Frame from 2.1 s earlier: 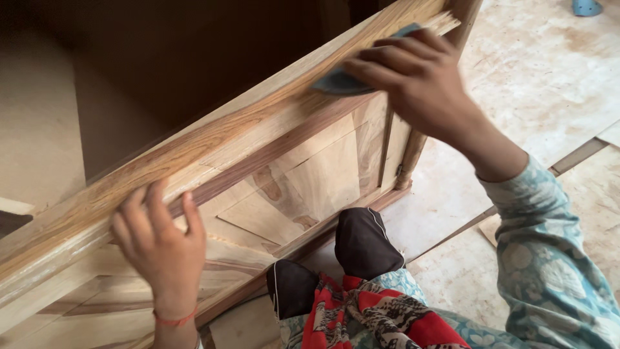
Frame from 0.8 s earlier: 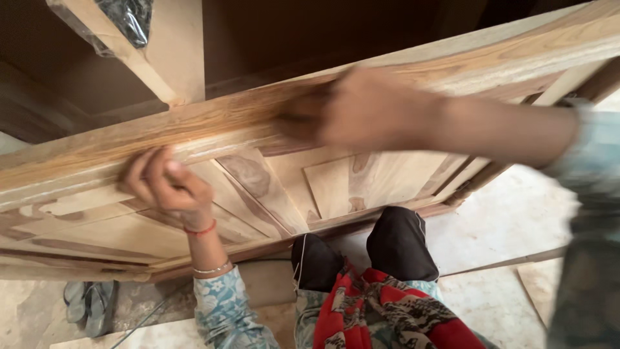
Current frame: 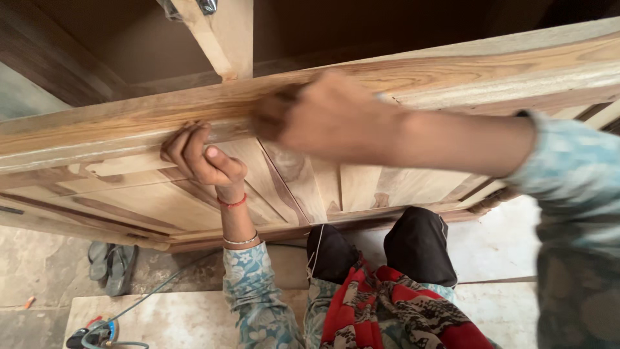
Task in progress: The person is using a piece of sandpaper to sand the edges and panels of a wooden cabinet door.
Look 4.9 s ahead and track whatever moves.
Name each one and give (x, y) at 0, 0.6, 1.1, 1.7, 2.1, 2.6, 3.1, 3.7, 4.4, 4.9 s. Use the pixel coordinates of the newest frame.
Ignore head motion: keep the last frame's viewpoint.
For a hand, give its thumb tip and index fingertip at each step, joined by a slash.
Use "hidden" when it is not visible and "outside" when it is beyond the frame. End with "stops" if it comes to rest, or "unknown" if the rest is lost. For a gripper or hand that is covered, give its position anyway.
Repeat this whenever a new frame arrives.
folded blue sandpaper disc: hidden hidden (337, 101) (403, 92) (264, 111) (422, 95) outside outside outside outside
left hand: (207, 144)/(205, 127) (209, 148)/(203, 132) (206, 148)/(195, 133) (219, 142)/(212, 122) (217, 171)/(186, 123) (411, 154)/(421, 103) outside (582, 111)/(613, 73) outside outside
right hand: (299, 120)/(259, 113) (301, 118)/(261, 110) (260, 131)/(240, 121) (393, 112)/(345, 99) (207, 154)/(213, 132) (375, 156)/(370, 128) (583, 117)/(598, 87) outside outside outside

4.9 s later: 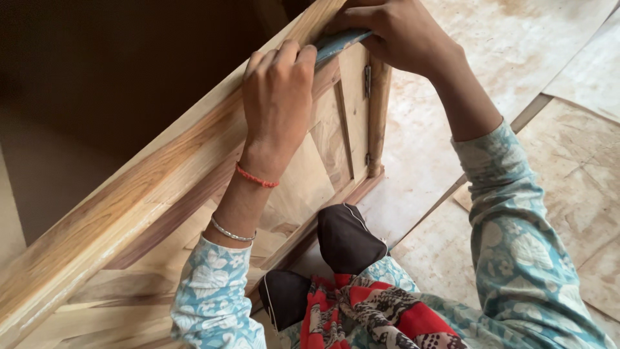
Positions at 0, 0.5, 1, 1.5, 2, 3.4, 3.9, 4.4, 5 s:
folded blue sandpaper disc: (337, 44) (338, 51) (340, 31) (318, 52) (332, 16) (318, 49) (154, 170) (265, 84) (165, 160)
left hand: (301, 65)/(309, 54) (304, 70)/(307, 55) (303, 59)/(304, 54) (281, 85)/(280, 81) (296, 50)/(292, 49) (286, 76)/(284, 72) (134, 194)/(126, 197) (231, 113)/(221, 101) (150, 193)/(123, 195)
right hand: (363, 39)/(338, 29) (355, 38)/(337, 31) (354, 27)/outside (329, 49)/(326, 27) (343, 12)/outside (336, 41)/(328, 23) (198, 146)/(181, 132) (287, 79)/(275, 59) (205, 151)/(192, 131)

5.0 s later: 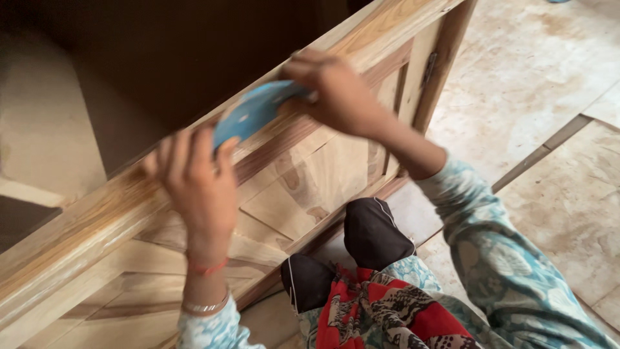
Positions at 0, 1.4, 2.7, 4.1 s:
folded blue sandpaper disc: (254, 110) (89, 211) outside outside
left hand: (235, 139)/(215, 137) (91, 225)/(62, 244) outside outside
right hand: (289, 105)/(282, 84) (149, 182)/(127, 168) (18, 278)/(1, 274) outside

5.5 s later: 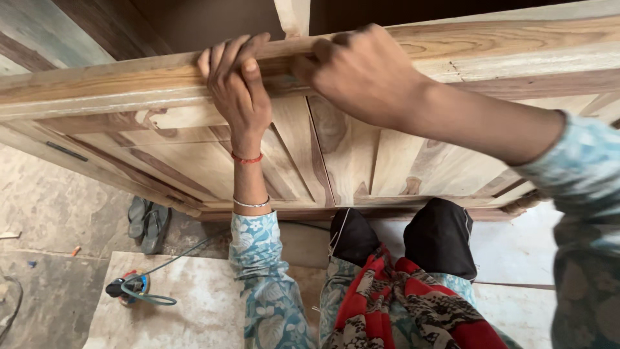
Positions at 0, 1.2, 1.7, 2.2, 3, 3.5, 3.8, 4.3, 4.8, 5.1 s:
folded blue sandpaper disc: hidden (259, 74) hidden hidden (326, 63) (261, 60) (277, 60) (304, 59) (323, 58) (414, 48)
left hand: (246, 60)/(265, 40) (243, 70)/(239, 63) (261, 84)/(263, 73) (242, 84)/(241, 80) (215, 82)/(214, 73) (171, 76)/(164, 67) (229, 72)/(224, 60) (204, 80)/(200, 68) (222, 76)/(220, 67) (296, 67)/(299, 57)
right hand: (326, 78)/(324, 59) (259, 60)/(260, 55) (282, 80)/(297, 61) (271, 81)/(271, 69) (235, 73)/(237, 64) (177, 68)/(182, 63) (239, 71)/(251, 56) (219, 70)/(225, 61) (240, 69)/(246, 62) (326, 61)/(330, 50)

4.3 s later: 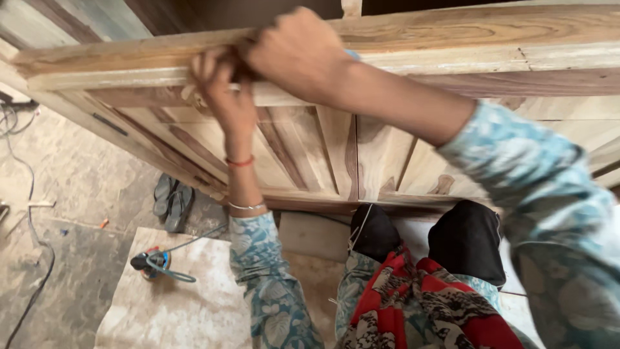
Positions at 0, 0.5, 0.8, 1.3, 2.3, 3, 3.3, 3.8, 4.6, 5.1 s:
folded blue sandpaper disc: (349, 55) (368, 56) (468, 51) (543, 60) outside (589, 88) outside (458, 85) outside (589, 104)
left hand: (247, 70)/(245, 58) (265, 68)/(264, 59) (340, 64)/(345, 53) (479, 48)/(486, 43) (606, 79)/outside (469, 116)/(480, 104) (471, 117)/(482, 106) (496, 117)/(508, 104) (570, 135)/(592, 120) (554, 98)/(589, 76)
right hand: (264, 62)/(271, 53) (286, 62)/(292, 55) (375, 59)/(380, 48) (538, 44)/(546, 30) outside (553, 107)/(587, 70) outside (432, 117)/(433, 92) outside (548, 121)/(565, 88)

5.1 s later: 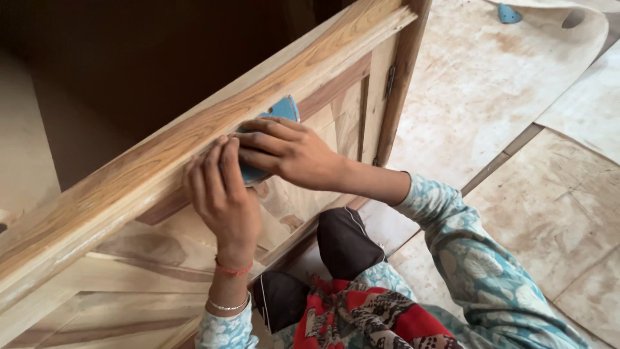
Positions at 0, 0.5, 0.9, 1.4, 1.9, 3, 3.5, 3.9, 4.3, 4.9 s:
folded blue sandpaper disc: (262, 143) (384, 41) (384, 46) (210, 186) (189, 193) (242, 156) (382, 33) (363, 46) (387, 17) (377, 29)
left hand: (239, 156)/(234, 138) (360, 49)/(360, 42) (362, 53)/(360, 52) (190, 191)/(186, 178) (172, 195)/(172, 186) (225, 171)/(226, 150) (362, 53)/(363, 26) (342, 63)/(349, 34) (362, 38)/(362, 16) (264, 97)/(263, 67)
right hand: (259, 164)/(237, 146) (373, 48)/(371, 35) (373, 50)/(369, 35) (215, 186)/(197, 166) (210, 190)/(181, 179) (262, 153)/(233, 136) (392, 32)/(371, 16) (382, 44)/(355, 29) (397, 19)/(377, 3) (394, 22)/(372, 10)

